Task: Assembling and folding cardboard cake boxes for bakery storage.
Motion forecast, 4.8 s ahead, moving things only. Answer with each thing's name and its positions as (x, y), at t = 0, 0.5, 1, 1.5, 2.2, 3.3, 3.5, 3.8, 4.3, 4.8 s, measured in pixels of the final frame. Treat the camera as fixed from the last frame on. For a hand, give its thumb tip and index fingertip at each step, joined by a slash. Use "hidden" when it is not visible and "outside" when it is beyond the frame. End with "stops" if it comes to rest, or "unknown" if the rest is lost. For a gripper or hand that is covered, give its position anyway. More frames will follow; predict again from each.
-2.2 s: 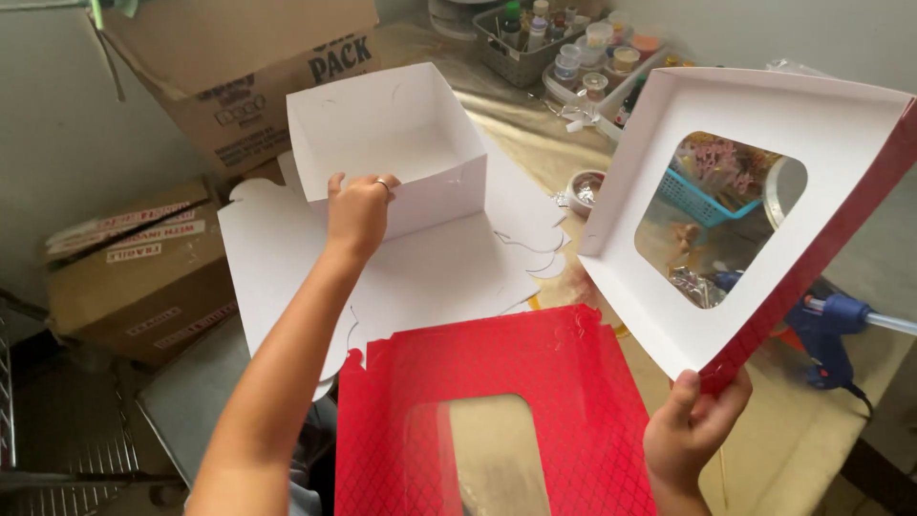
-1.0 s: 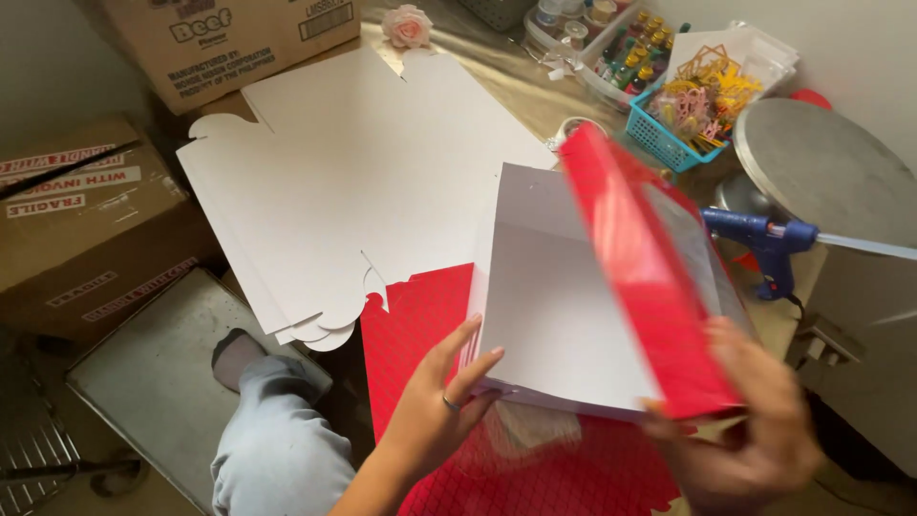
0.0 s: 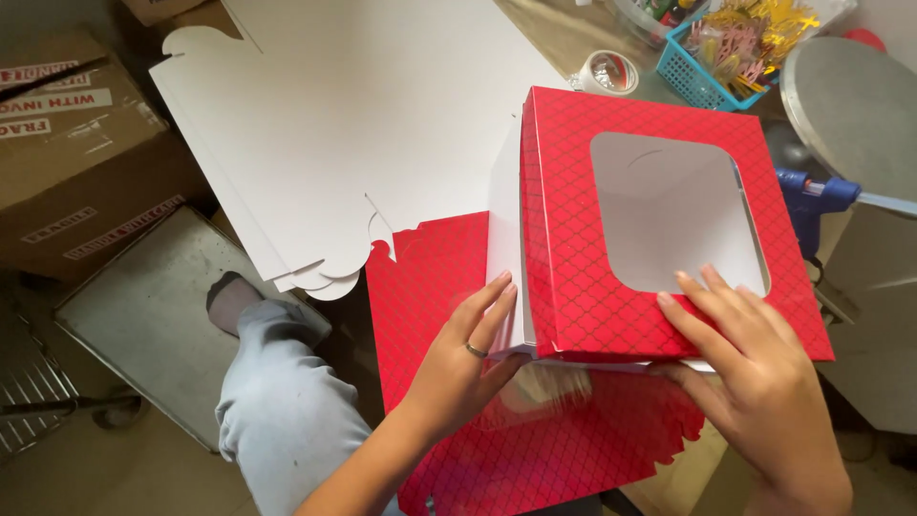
white cardboard box base: (638, 251) (624, 244) (638, 246) (634, 247) (639, 252) (496, 163) (490, 168) (492, 161) stops
folded red window lid: (671, 226) (641, 215) (665, 230) (654, 228) (656, 229) (493, 125) (496, 132) stops
left hand: (526, 359)/(513, 288) (521, 358)/(518, 296) (527, 339)/(501, 270) (519, 338)/(501, 262) (507, 320)/(481, 263) (459, 296)/(383, 237) (452, 291)/(383, 234) (452, 287)/(375, 230) (453, 282)/(376, 226) (447, 282)/(382, 227)
right hand: (667, 367)/(670, 295) (628, 332)/(628, 262) (629, 355)/(627, 291) (622, 354)/(614, 295) (819, 339)/(752, 290) (447, 274)/(433, 212) (449, 279)/(437, 217) (443, 290)/(431, 223) (438, 291)/(426, 225) (444, 276)/(430, 226)

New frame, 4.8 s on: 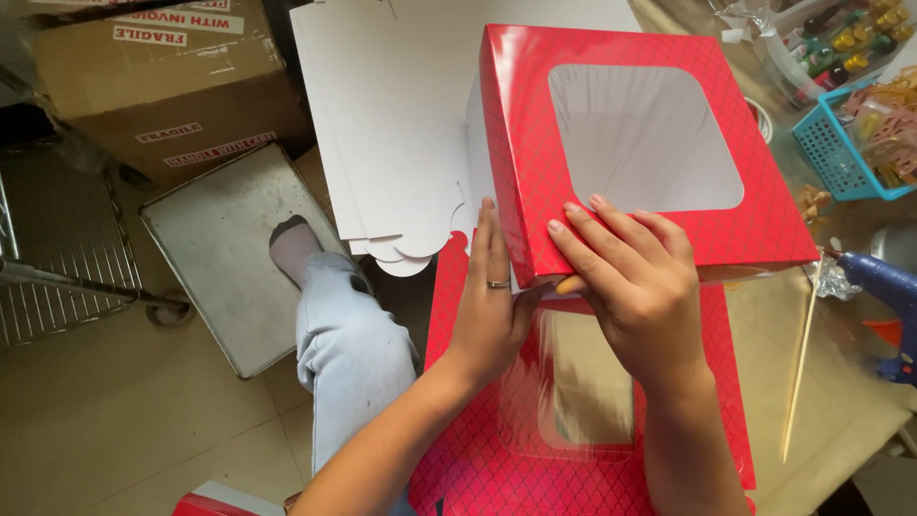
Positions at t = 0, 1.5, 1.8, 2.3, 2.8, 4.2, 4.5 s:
white cardboard box base: (623, 172) (620, 171) (627, 168) (642, 171) (663, 177) (700, 201) (705, 189)
folded red window lid: (645, 148) (640, 146) (644, 147) (661, 148) (676, 152) (713, 180) (722, 170)
left hand: (538, 282)/(496, 214) (543, 287)/(546, 264) (542, 285)/(542, 268) (534, 276)/(531, 245) (508, 258)/(470, 217) unknown
right hand: (555, 274)/(556, 222) (544, 287)/(545, 232) (544, 288)/(544, 232) (566, 267)/(543, 220) (574, 274)/(558, 209) (676, 340)/(772, 214) (742, 366)/(758, 239)

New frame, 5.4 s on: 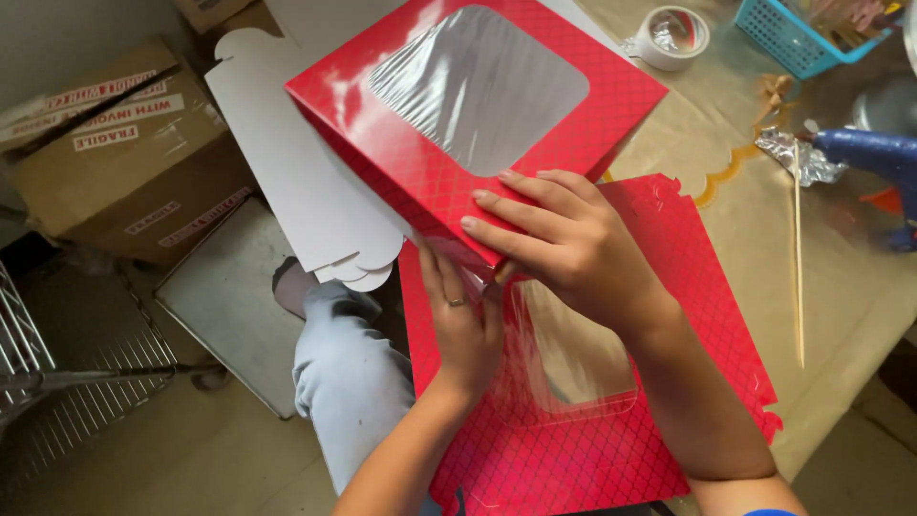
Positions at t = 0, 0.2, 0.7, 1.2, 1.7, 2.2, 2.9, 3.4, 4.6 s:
white cardboard box base: (480, 136) (472, 143) (468, 153) (482, 149) (504, 145) (516, 145) (584, 164) (577, 164) (550, 230)
folded red window lid: (477, 112) (472, 115) (479, 116) (491, 114) (509, 116) (518, 116) (593, 143) (587, 140) (552, 198)
left hand: (489, 278)/(434, 234) (487, 276)/(446, 222) (488, 271)/(429, 233) (477, 271)/(443, 231) (492, 273)/(409, 225) (485, 280)/(446, 219) (499, 304)/(484, 236) (489, 294)/(451, 222) (497, 350)/(423, 293)
right hand: (493, 266)/(467, 221) (489, 259)/(457, 226) (487, 274)/(468, 226) (484, 283)/(466, 229) (503, 286)/(496, 218) (492, 278)/(491, 192) (533, 230)/(541, 157) (572, 202)/(581, 125) (575, 235)/(588, 166)

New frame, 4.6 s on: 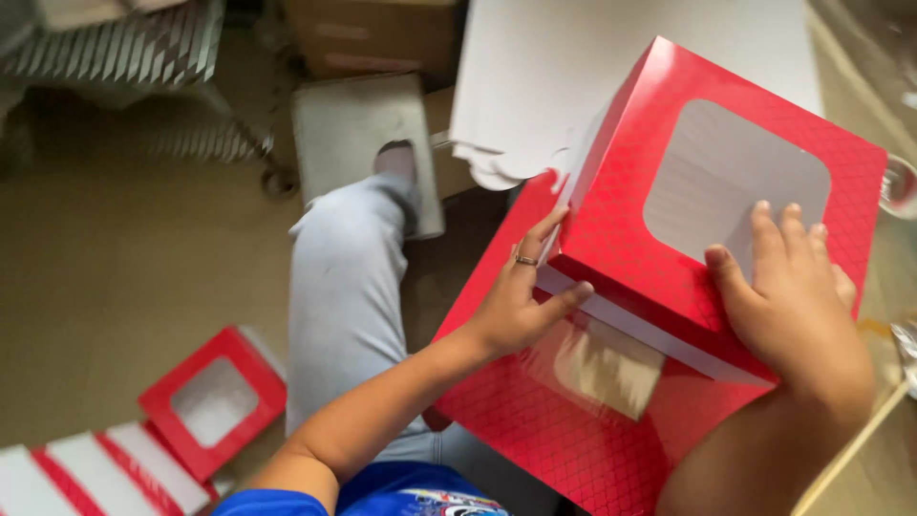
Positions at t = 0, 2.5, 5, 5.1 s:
white cardboard box base: (702, 229) (243, 391) hidden hidden
folded red window lid: (728, 204) (239, 389) hidden hidden
left hand: (589, 292)/(560, 209) (328, 404)/(299, 394) outside outside
right hand: (714, 252)/(763, 207) (582, 240)/(587, 216) unknown

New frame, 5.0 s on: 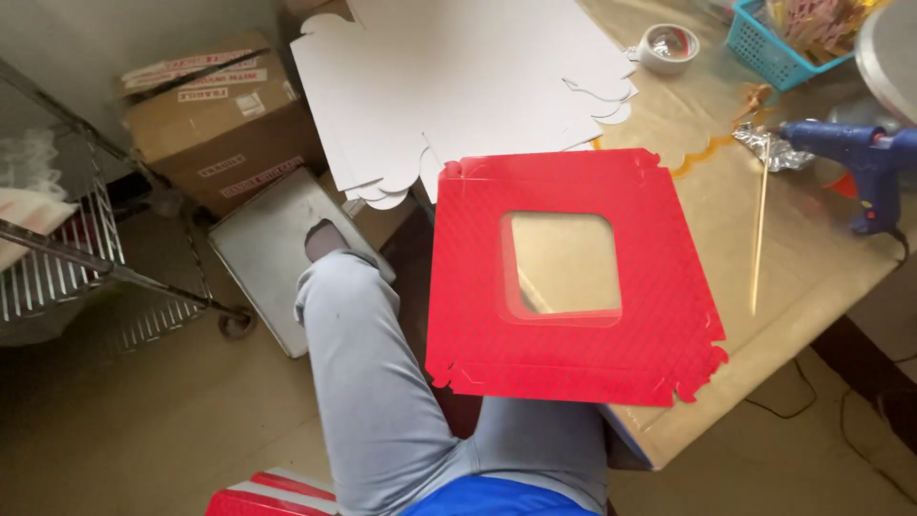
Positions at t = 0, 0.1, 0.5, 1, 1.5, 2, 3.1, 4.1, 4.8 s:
stack of flat red lid blanks: (562, 269) (562, 269) (562, 269) (549, 283) (555, 283) (565, 285) (594, 218) (617, 207) (609, 210)
left hand: (279, 111)/(258, 81) (331, 109)/(312, 80) unknown

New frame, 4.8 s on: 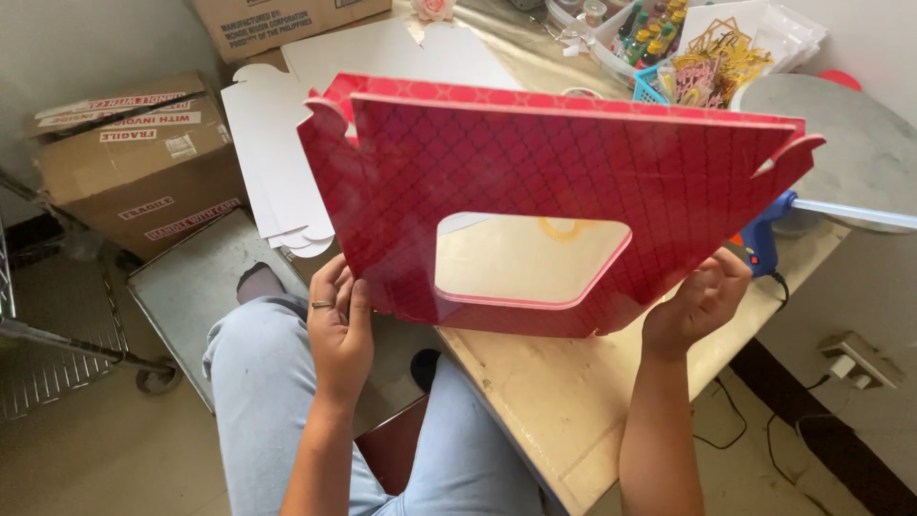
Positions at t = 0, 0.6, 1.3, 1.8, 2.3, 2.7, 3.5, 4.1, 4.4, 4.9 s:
stack of flat red lid blanks: (530, 244) (527, 241) (527, 257) (532, 268) (532, 278) (534, 280) (562, 299) (513, 261) (485, 298) (483, 310)
single flat red lid blank: (572, 87) (563, 88) (557, 106) (559, 140) (540, 189) (545, 184) (585, 153) (659, 113) (688, 132) (600, 157)
left hand: (364, 283)/(352, 249) (359, 286)/(342, 244) (362, 293)/(342, 253) (358, 294)/(344, 261) (359, 300)/(339, 265) (356, 301)/(338, 268) (359, 309)/(350, 282) (357, 305)/(361, 280) (366, 308)/(364, 288) (378, 317)/(377, 300)
right hand: (708, 274)/(705, 256) (709, 275)/(709, 244) (722, 268)/(683, 255) (720, 265)/(696, 224) (712, 269)/(690, 236) (708, 266)/(691, 234) (710, 249)/(702, 221) (705, 239)/(705, 220) (733, 245)/(713, 263) (703, 230)/(707, 210)

